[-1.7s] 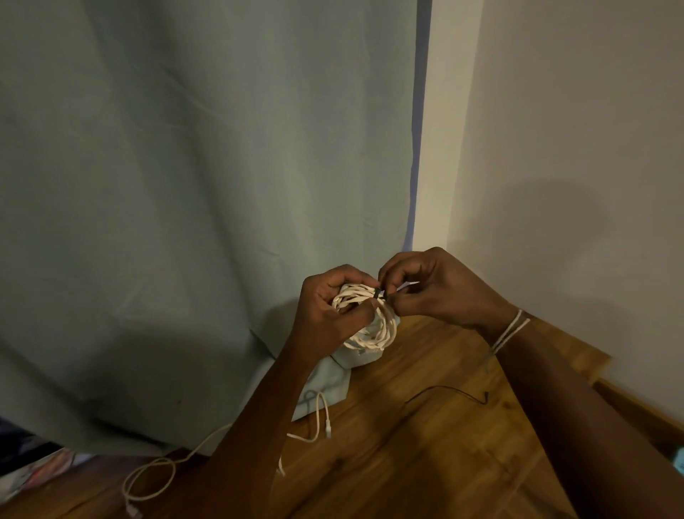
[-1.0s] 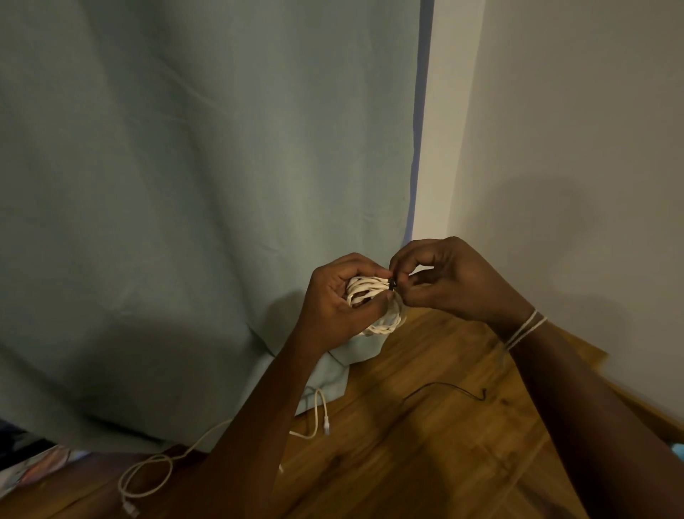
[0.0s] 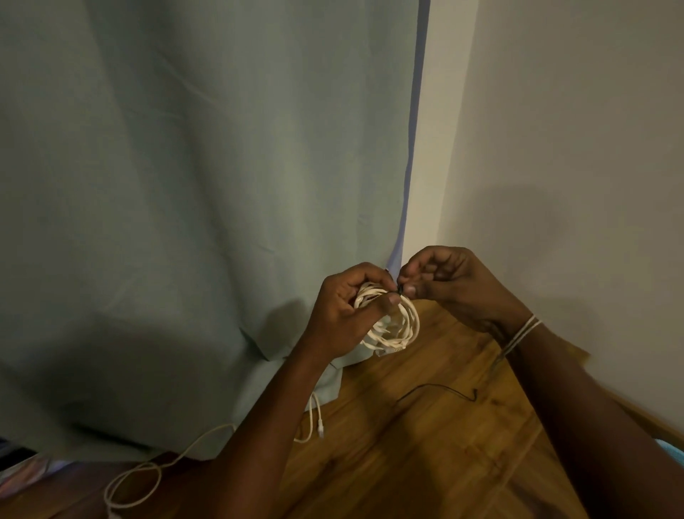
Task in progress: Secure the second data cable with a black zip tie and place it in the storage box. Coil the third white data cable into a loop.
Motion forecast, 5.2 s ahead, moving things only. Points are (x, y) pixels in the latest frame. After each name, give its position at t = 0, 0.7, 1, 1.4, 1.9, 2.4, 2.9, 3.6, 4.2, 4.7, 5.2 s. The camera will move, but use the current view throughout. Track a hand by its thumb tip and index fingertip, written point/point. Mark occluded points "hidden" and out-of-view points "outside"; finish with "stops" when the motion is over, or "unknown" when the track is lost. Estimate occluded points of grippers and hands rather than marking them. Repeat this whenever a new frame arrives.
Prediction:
coiled white cable with black tie: (389, 318) (431, 322) (526, 371) outside outside outside outside hidden hidden hidden hidden
white data cable: (205, 434) (205, 434) (205, 434) (205, 434) (205, 434) (205, 434) (205, 434) (205, 434) outside outside outside
left hand: (394, 292)/(392, 286) (409, 283)/(420, 283) (497, 337)/(503, 336) outside outside outside outside (348, 438)/(346, 423) (108, 502)/outside (140, 502)/(138, 501) (175, 463)/(185, 441)
right hand: (407, 287)/(399, 276) (448, 295)/(439, 286) (542, 362)/(542, 338) outside outside outside outside (402, 424)/(403, 422) (191, 511)/(187, 507) (239, 487)/(237, 488) (241, 418)/(236, 425)

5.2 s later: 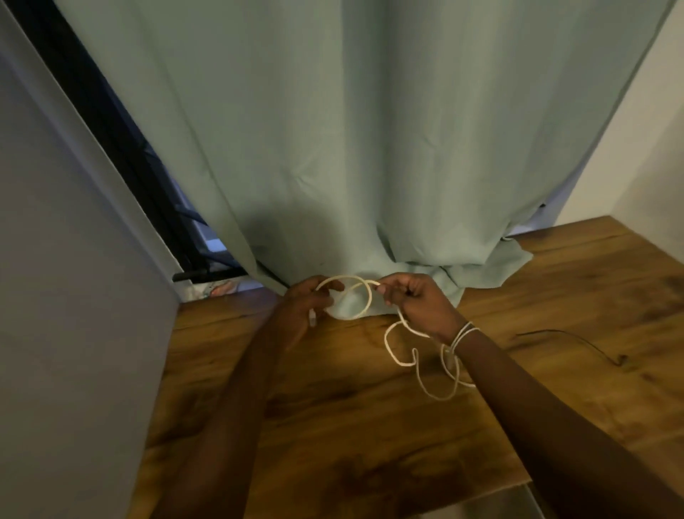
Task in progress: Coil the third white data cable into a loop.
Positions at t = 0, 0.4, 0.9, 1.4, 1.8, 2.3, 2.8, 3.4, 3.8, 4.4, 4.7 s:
white data cable: (393, 321) (405, 336) (409, 330) (414, 228) (385, 226) (373, 247) (381, 198) (397, 185) (383, 168) (395, 163) (357, 143)
left hand: (334, 299)/(341, 288) (357, 237)/(373, 245) (347, 222)/(357, 230) (383, 262)/(387, 280) (353, 181)/(370, 179) (350, 195)/(359, 182) (356, 156)/(385, 159) (396, 192)/(399, 215) (370, 125)/(398, 130) (380, 121)/(389, 151) (336, 100)/(365, 100)
right hand: (383, 288)/(377, 292) (383, 294)/(368, 290) (390, 296)/(374, 292) (425, 219)/(418, 218) (384, 248)/(373, 269) (385, 259)/(379, 266) (367, 233)/(360, 240) (414, 160)/(410, 168) (371, 258)/(369, 259) (397, 162)/(394, 162) (348, 278)/(347, 286)

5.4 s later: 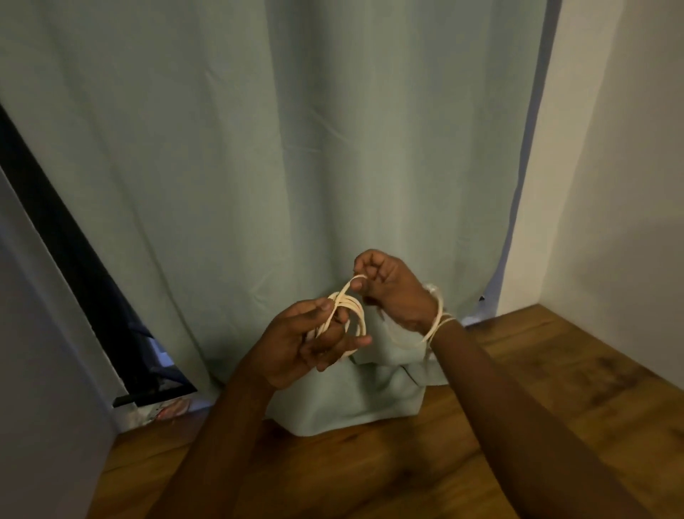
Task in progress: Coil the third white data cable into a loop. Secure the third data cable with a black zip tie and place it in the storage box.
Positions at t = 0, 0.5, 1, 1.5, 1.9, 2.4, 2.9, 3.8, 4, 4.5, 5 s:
white data cable: (343, 312) (309, 300) (326, 327) (358, 315) (395, 365) (418, 395) (436, 376) (419, 347) (407, 343) (399, 348) (402, 340)
black zip tie: (530, 423) (530, 423) (530, 423) (530, 423) (530, 423) (530, 423) (507, 406) (421, 369) (409, 366) (416, 322) (421, 299)
left hand: (340, 306)/(344, 325) (318, 298)/(322, 308) (321, 310)/(319, 330) (348, 300)/(353, 333) (394, 339)/(412, 354) (409, 367)/(416, 377) (422, 351)/(426, 364) (405, 331)/(411, 337) (391, 324)/(395, 330) (394, 321)/(394, 326) (400, 309)/(402, 312)
right hand: (341, 289)/(355, 279) (327, 343)/(314, 341) (359, 306)/(372, 315) (389, 288)/(359, 316) (421, 326)/(414, 358) (442, 366)/(432, 391) (500, 410)/(497, 412) (414, 348)/(410, 349) (402, 353)/(401, 348) (443, 312)/(434, 303) (465, 299)/(462, 280)

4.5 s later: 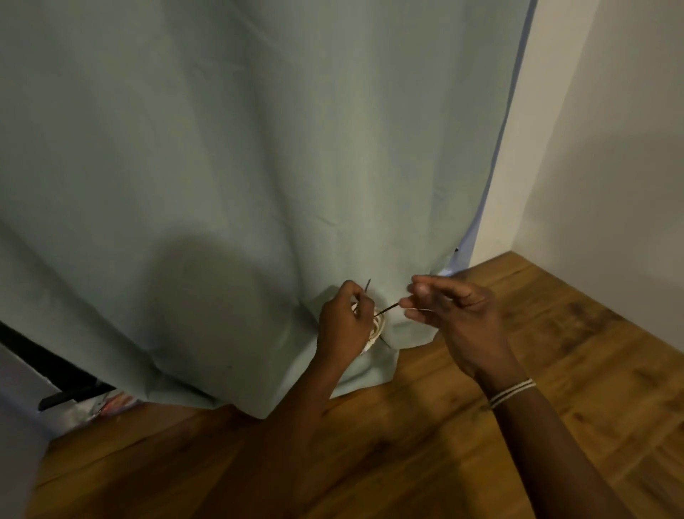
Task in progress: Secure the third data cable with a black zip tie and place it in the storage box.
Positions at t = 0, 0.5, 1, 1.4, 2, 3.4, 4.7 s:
white data cable: (370, 326) (372, 321) (370, 296) (385, 280) (395, 248) (413, 256) (368, 296)
black zip tie: (388, 308) (397, 283) (400, 301) (414, 298) (445, 253) (458, 267) (411, 262)
left hand: (362, 295)/(363, 301) (368, 283)/(371, 287) (375, 262)/(381, 255) (397, 240)/(397, 234) (406, 202)/(403, 194) (428, 208)/(432, 194) (385, 261)/(396, 267)
right hand: (422, 290)/(411, 277) (452, 276)/(448, 252) (406, 260)/(401, 249) (423, 240)/(416, 225) (457, 199)/(446, 190) (455, 208)/(446, 193) (434, 253)/(454, 261)

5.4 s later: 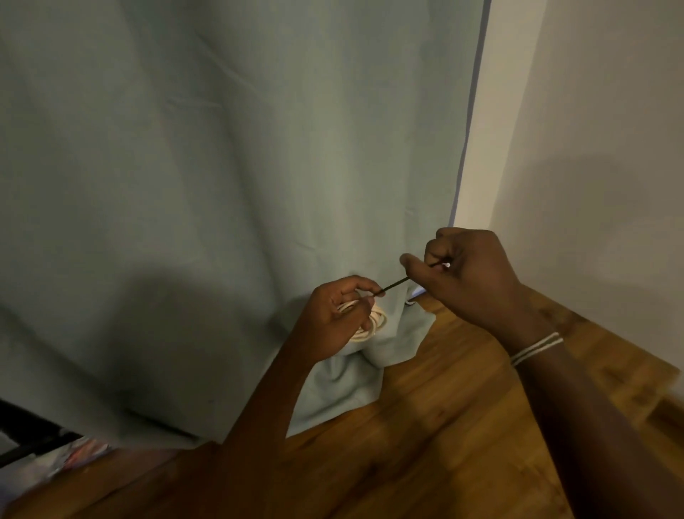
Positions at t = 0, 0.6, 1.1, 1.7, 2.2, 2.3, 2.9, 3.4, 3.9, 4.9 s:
white data cable: (362, 320) (364, 304) (363, 309) (386, 328) (378, 341) (375, 345) (355, 321) (370, 332) (386, 349) (378, 346)
black zip tie: (392, 285) (365, 302) (360, 312) (379, 313) (395, 314) (394, 313) (362, 303) (366, 306) (380, 321) (390, 305)
left hand: (367, 299)/(378, 296) (351, 277)/(356, 277) (359, 295)/(365, 275) (381, 301)/(386, 287) (394, 320)/(400, 298) (393, 322)/(396, 304) (353, 288)/(364, 280) (373, 315)/(378, 291) (390, 323)/(392, 307) (384, 317)/(380, 298)
right hand: (404, 255)/(425, 279) (376, 313)/(390, 351) (424, 255)/(412, 262) (391, 298)/(366, 293) (402, 300)/(394, 295) (399, 300)/(395, 296) (374, 313)/(369, 315) (393, 281)/(378, 283) (392, 318)/(366, 313) (403, 276)/(407, 234)

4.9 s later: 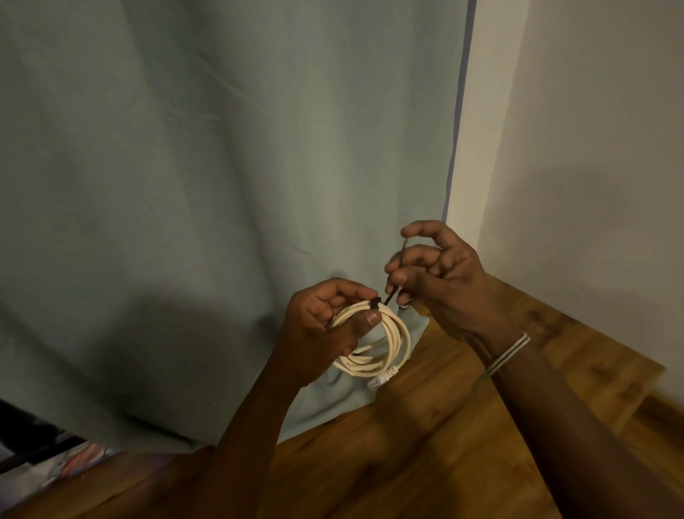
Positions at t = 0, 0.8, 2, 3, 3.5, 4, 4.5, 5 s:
white data cable: (372, 340) (365, 311) (363, 312) (375, 310) (375, 308) (378, 311) (412, 320) (523, 310)
black zip tie: (383, 302) (383, 287) (392, 300) (402, 294) (402, 293) (404, 296) (423, 289) (522, 277)
left hand: (377, 313)/(373, 295) (380, 301)/(372, 274) (389, 312)/(375, 288) (398, 302)/(384, 281) (397, 300)/(382, 282) (403, 302)/(388, 284) (402, 276)/(403, 282) (492, 273)/(492, 279)
right hand: (394, 274)/(398, 235) (391, 290)/(390, 285) (399, 302)/(390, 297) (410, 292)/(402, 290) (416, 293)/(403, 283) (414, 296)/(406, 290) (439, 303)/(432, 274) (526, 287)/(530, 268)

